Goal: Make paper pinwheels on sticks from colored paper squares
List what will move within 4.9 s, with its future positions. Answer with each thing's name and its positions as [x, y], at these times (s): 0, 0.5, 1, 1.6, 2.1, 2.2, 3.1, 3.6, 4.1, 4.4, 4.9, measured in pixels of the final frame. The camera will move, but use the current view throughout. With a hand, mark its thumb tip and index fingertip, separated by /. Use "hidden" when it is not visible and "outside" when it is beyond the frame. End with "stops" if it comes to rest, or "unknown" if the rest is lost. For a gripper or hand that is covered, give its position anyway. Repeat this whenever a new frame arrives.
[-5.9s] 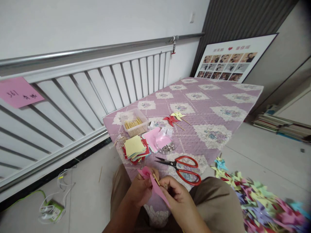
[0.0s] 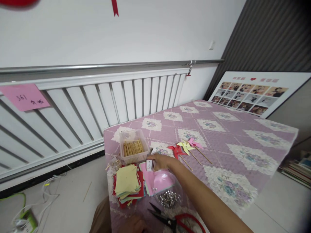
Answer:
yellow paper square with diagonal slits: [126, 179] [126, 179] [126, 179] [126, 179] [126, 179] [128, 178] [127, 178] [134, 199] [143, 225] [144, 223] [141, 221]
right hand: [155, 170]/[147, 161] [163, 167]/[166, 170] [182, 172]/[182, 167] [140, 230]/[136, 229] [139, 230]/[135, 231] [139, 230]/[135, 231] [139, 231]/[135, 231] [142, 229]/[138, 221] [145, 224]/[144, 215] [148, 223]/[146, 216] [154, 231]/[152, 224]

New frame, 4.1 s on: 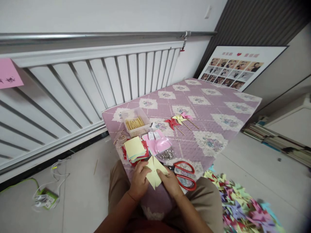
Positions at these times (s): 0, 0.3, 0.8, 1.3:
left hand: [144, 177]/[151, 170] [143, 164]/[149, 162] [149, 167]/[152, 165] [148, 167]/[149, 164]
right hand: [157, 169]/[155, 166] [159, 168]/[156, 166] [164, 172]/[162, 169] [181, 179]/[178, 176]

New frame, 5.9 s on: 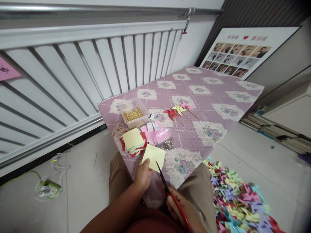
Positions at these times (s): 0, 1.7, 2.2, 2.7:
yellow paper square with diagonal slits: [154, 157] [154, 157] [159, 165] [164, 175]
red-handled scissors: [168, 192] [171, 195] [187, 180] [180, 178]
right hand: [167, 196]/[161, 187] [171, 203]/[165, 188] [183, 183]/[180, 173] [171, 175]/[173, 169]

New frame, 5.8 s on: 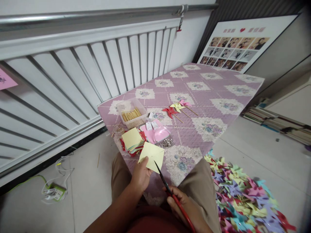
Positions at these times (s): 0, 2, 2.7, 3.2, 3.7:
yellow paper square with diagonal slits: [152, 157] [166, 177] [157, 158] [151, 150] [154, 152]
red-handled scissors: hidden [183, 180] [182, 180] [176, 184] [170, 189]
left hand: [149, 156]/[149, 152] [156, 171]/[163, 174] [154, 158]/[156, 154] [148, 151]/[148, 146] [151, 153]/[152, 150]

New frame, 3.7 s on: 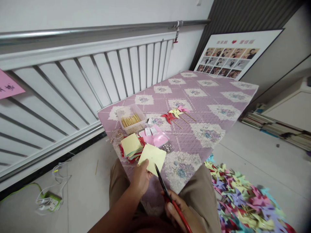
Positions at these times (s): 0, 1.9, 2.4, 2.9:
yellow paper square with diagonal slits: [153, 158] [149, 160] [160, 189] [167, 177]
red-handled scissors: [168, 197] [176, 192] [178, 188] [187, 185]
right hand: [167, 204]/[161, 193] [174, 198]/[170, 187] [169, 188]/[168, 176] [174, 179]/[176, 173]

